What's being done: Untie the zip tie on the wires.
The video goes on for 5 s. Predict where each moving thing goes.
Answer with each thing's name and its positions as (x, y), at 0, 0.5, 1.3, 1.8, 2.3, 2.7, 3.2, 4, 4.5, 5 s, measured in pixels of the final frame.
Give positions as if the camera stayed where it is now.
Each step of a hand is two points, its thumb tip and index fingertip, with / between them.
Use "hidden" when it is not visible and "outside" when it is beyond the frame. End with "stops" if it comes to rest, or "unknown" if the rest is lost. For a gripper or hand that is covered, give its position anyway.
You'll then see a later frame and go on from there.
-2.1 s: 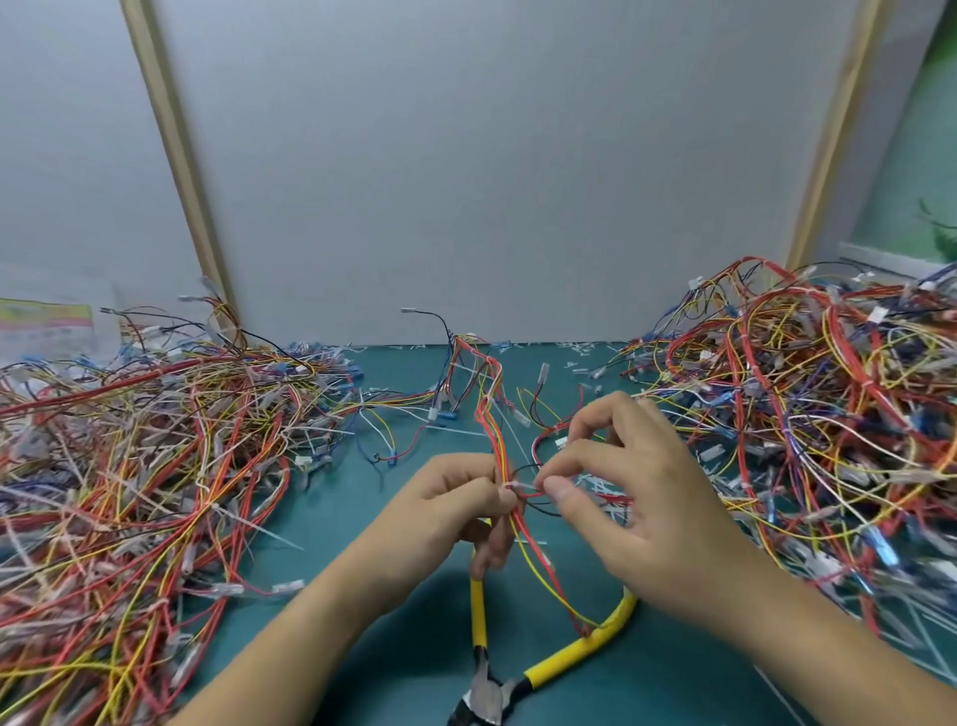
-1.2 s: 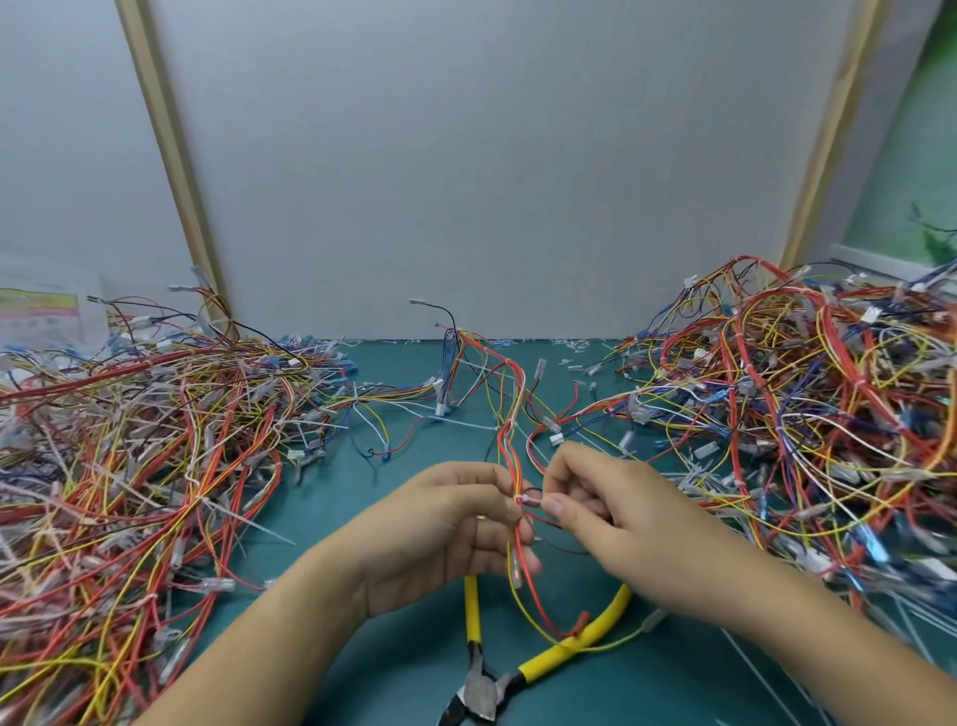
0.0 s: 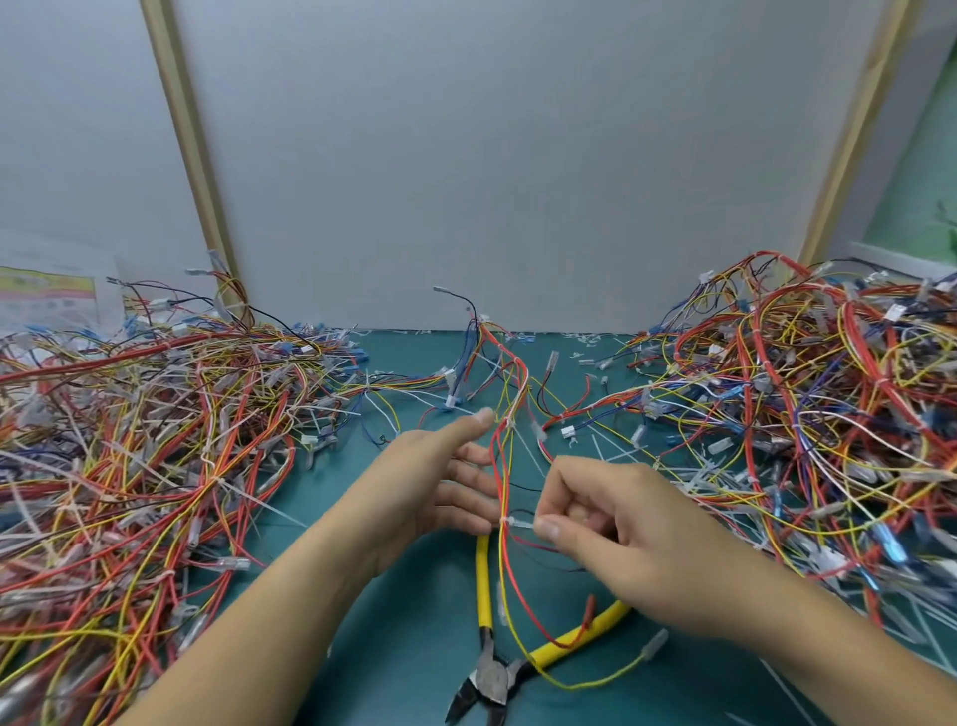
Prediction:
red and yellow wire bundle with zip ties: (501, 446) (499, 472) (521, 495) (515, 497) (504, 514) (516, 493) (525, 499) (509, 502) (519, 499) (524, 500)
left hand: (506, 422)/(497, 465) (517, 463)/(526, 482) (547, 482)/(532, 509) (535, 493)/(531, 503) (515, 415)/(514, 464) (526, 441)/(526, 468) (540, 465)/(547, 455) (522, 485)/(531, 467) (519, 442)/(515, 472) (528, 442)/(547, 443)
right hand: (538, 525)/(560, 538) (523, 562)/(540, 575) (553, 484)/(570, 499) (552, 486)/(607, 515) (512, 591)/(574, 599) (578, 439)/(572, 437) (559, 479)/(565, 501) (549, 481)/(588, 514) (548, 509)/(599, 538) (561, 453)/(549, 440)

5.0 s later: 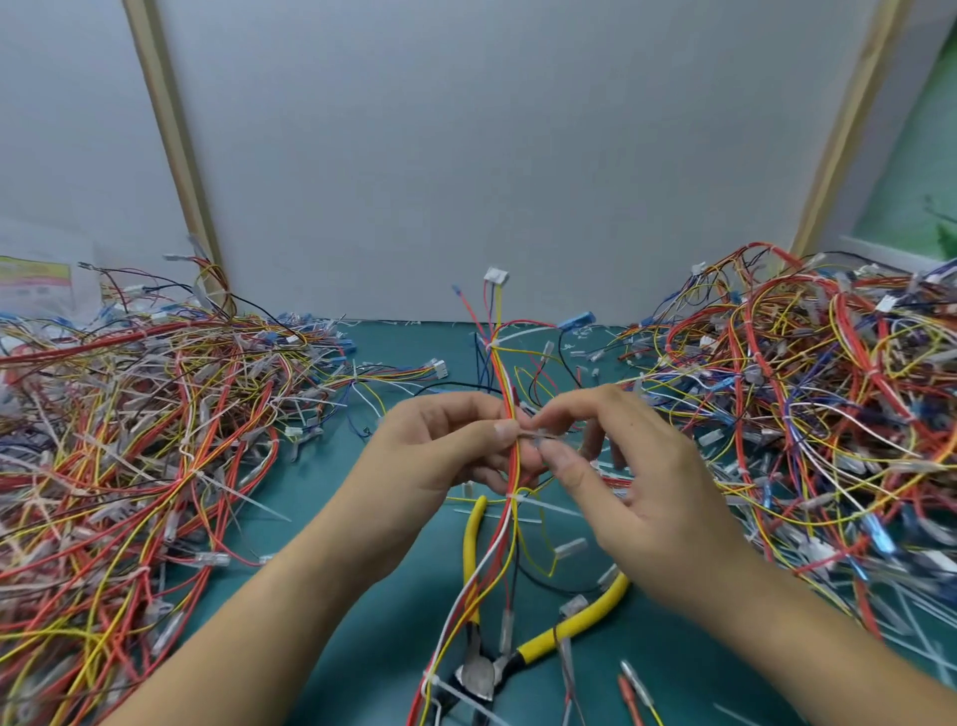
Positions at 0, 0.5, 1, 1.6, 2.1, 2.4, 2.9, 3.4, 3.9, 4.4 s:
red and yellow wire bundle with zip ties: (511, 491) (490, 498) (497, 516) (502, 513) (457, 506) (464, 512) (472, 519) (462, 519) stops
left hand: (516, 432)/(535, 433) (538, 455)/(537, 462) (533, 469)/(521, 484) (541, 399)/(539, 496) (505, 419)/(524, 441) (502, 408)/(510, 440) (514, 411)/(518, 435) (506, 443)/(507, 462) (503, 446)/(502, 463) (511, 453)/(507, 462)
right hand: (549, 443)/(537, 430) (547, 446)/(568, 486) (557, 465)/(587, 501) (553, 490)/(589, 523) (592, 414)/(552, 440) (572, 423)/(554, 419) (517, 461)/(524, 473) (511, 472)/(518, 487) (513, 470)/(527, 501) (517, 473)/(532, 507)

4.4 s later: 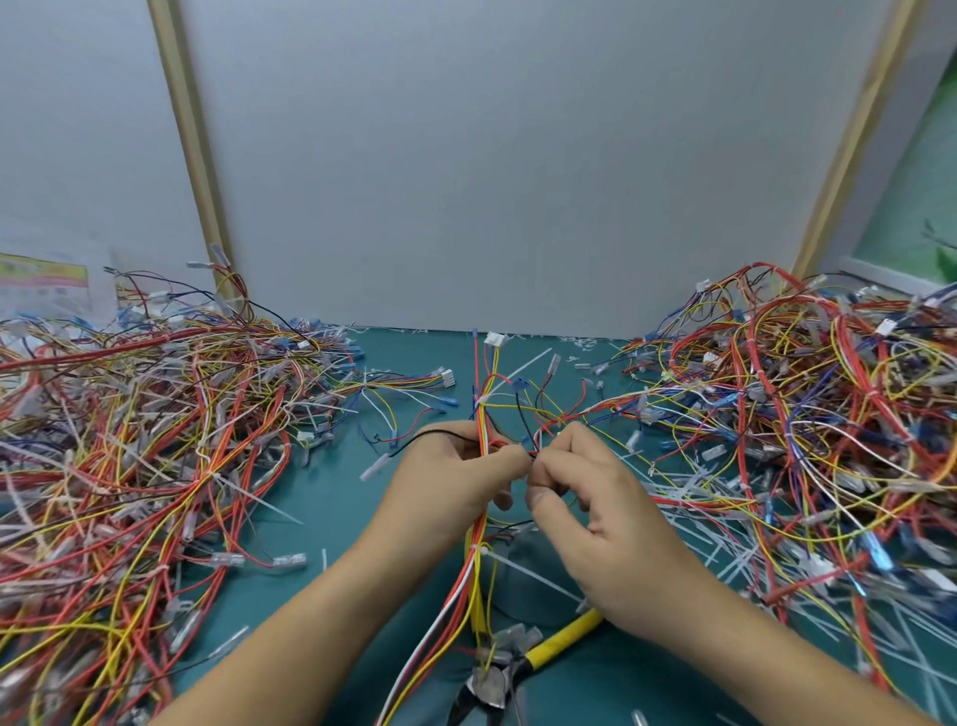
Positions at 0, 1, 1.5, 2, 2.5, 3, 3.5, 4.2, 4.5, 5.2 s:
red and yellow wire bundle with zip ties: (478, 531) (480, 522) (512, 521) (522, 522) (507, 525) (501, 536) (480, 535) (436, 511) (442, 501) (498, 500)
left hand: (523, 464)/(519, 472) (491, 418)/(491, 420) (517, 428)/(510, 428) (523, 430)/(526, 427) (513, 424)/(528, 451) (539, 452)/(522, 460) (517, 456)/(508, 471) (468, 402)/(438, 422) (475, 399)/(426, 444) (557, 436)/(531, 377)
right hand: (528, 483)/(543, 516) (534, 493)/(565, 529) (591, 417)/(575, 416) (569, 432)/(556, 429) (552, 451)/(554, 466) (546, 462)/(549, 474) (542, 466)/(547, 484) (545, 497)/(530, 477) (549, 480)/(551, 480) (567, 431)/(572, 431)

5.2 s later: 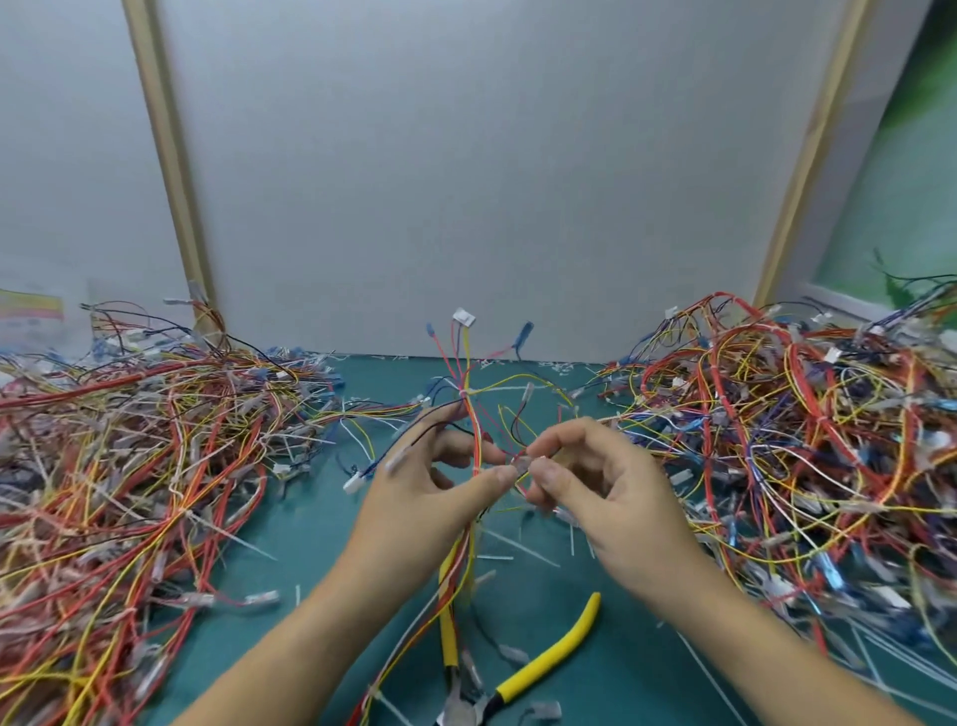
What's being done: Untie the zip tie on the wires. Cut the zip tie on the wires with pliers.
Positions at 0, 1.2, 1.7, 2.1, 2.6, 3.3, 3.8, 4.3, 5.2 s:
red and yellow wire bundle with zip ties: (468, 531) (431, 512) (503, 467) (474, 437) (499, 458) (446, 398) (436, 387) (436, 395) (471, 418)
yellow-handled cutting pliers: (483, 681) (483, 681) (483, 681) (483, 681) (483, 681) (483, 681) (488, 696) (479, 697) (538, 535)
left hand: (524, 467)/(499, 410) (404, 393)/(425, 412) (482, 406)/(486, 356) (477, 446)/(477, 440) (502, 456)/(502, 457) (425, 432)/(441, 432) (409, 419)/(424, 422) (410, 427)/(420, 428) (470, 452)/(478, 431)
right hand: (535, 461)/(539, 462) (591, 430)/(591, 418) (516, 395)/(519, 417) (518, 339)/(517, 318) (524, 495)/(531, 513) (529, 676)/(469, 630) (474, 700)/(406, 651) outside/(412, 663) (537, 495)/(499, 550)

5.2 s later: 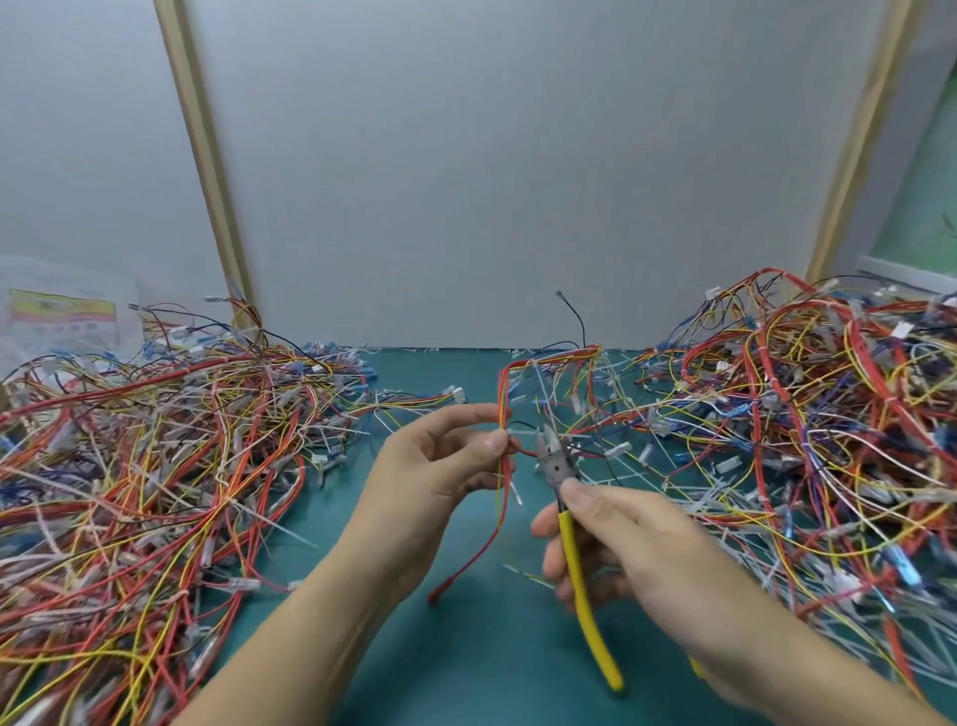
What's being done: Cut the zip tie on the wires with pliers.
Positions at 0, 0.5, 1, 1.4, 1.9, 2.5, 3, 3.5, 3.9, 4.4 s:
red and yellow wire bundle with zip ties: (504, 404) (519, 413) (522, 410) (527, 411) (532, 413) (535, 415) (531, 413) (581, 479) (572, 491) (554, 512)
yellow-handled cutting pliers: (577, 524) (586, 529) (591, 530) (596, 532) (601, 534) (604, 531) (619, 527) (654, 468) (633, 480) (608, 514)
left hand: (504, 439)/(512, 418) (527, 443)/(528, 421) (520, 446)/(528, 423) (530, 449)/(531, 424) (530, 451)/(535, 427) (531, 455)/(537, 432) (526, 453)/(533, 434) (584, 584)/(583, 555) (546, 448)/(539, 503) (571, 522)/(556, 539)
right hand: (576, 483)/(536, 539) (557, 503)/(553, 549) (558, 507)/(560, 554) (556, 514)/(568, 560) (556, 516)/(571, 560) (553, 513)/(591, 555) (560, 505)/(622, 556) (607, 455)/(605, 452) (586, 480)/(592, 495) (570, 518)/(586, 543)

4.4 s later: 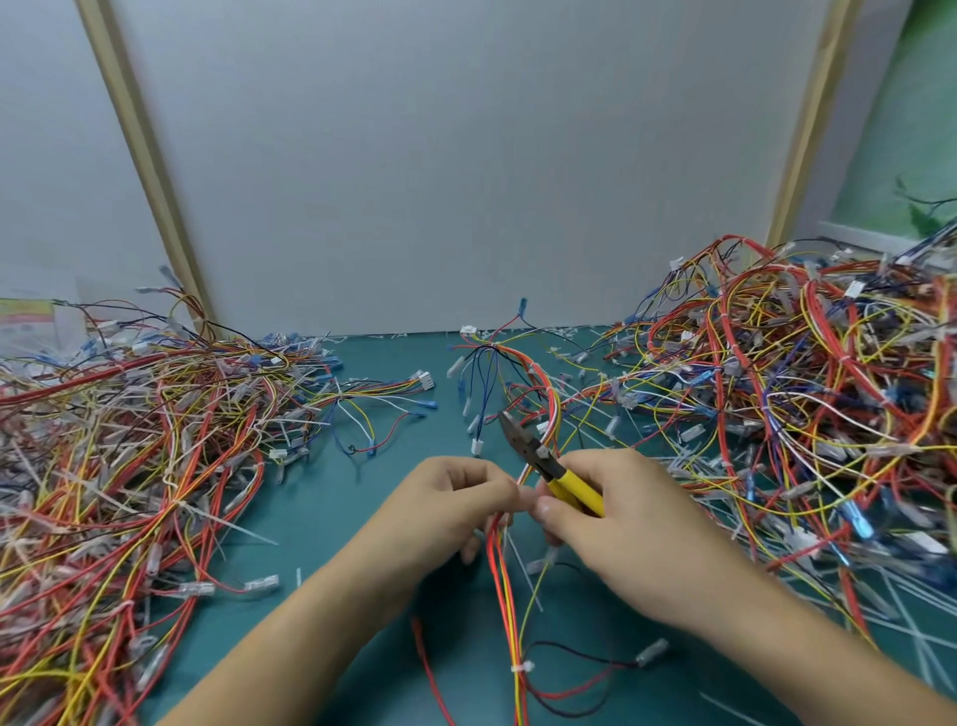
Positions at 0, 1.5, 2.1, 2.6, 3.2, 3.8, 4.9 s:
red and yellow wire bundle with zip ties: (516, 491) (489, 454) (497, 463) (507, 466) stops
yellow-handled cutting pliers: (571, 489) (572, 505) (571, 509) (565, 515) (565, 511) (570, 507) (574, 510)
left hand: (532, 500)/(519, 518) (489, 446)/(491, 443) (496, 454)/(496, 452) (505, 458)/(504, 463) stops
right hand: (533, 496)/(549, 520) (514, 509)/(572, 532) (514, 514)/(575, 538) (522, 522)/(557, 537) (522, 515)/(566, 537) (525, 519)/(569, 546) (522, 513)/(565, 531)

